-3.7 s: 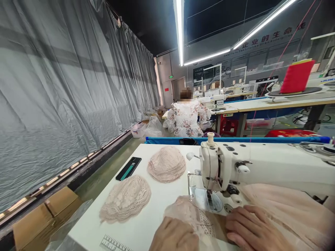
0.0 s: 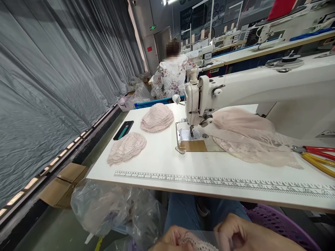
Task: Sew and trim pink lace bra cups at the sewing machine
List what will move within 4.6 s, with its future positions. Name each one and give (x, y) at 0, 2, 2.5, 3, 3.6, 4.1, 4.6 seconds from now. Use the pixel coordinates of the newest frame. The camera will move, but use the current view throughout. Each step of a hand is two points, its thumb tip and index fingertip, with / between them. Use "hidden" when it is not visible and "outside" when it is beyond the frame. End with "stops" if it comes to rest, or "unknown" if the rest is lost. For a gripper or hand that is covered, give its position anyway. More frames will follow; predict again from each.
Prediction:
pink lace bra cup with sheer lining: (198, 243) (221, 245) (224, 249) outside outside outside outside
left hand: (189, 242)/(200, 249) (210, 233)/(223, 244) (221, 238)/(236, 247) (228, 244)/outside outside outside outside

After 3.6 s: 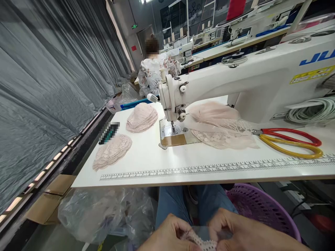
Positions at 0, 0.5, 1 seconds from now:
left hand: outside/(190, 235) outside/(193, 237) (202, 246)/(196, 244)
right hand: outside/(215, 248) outside outside

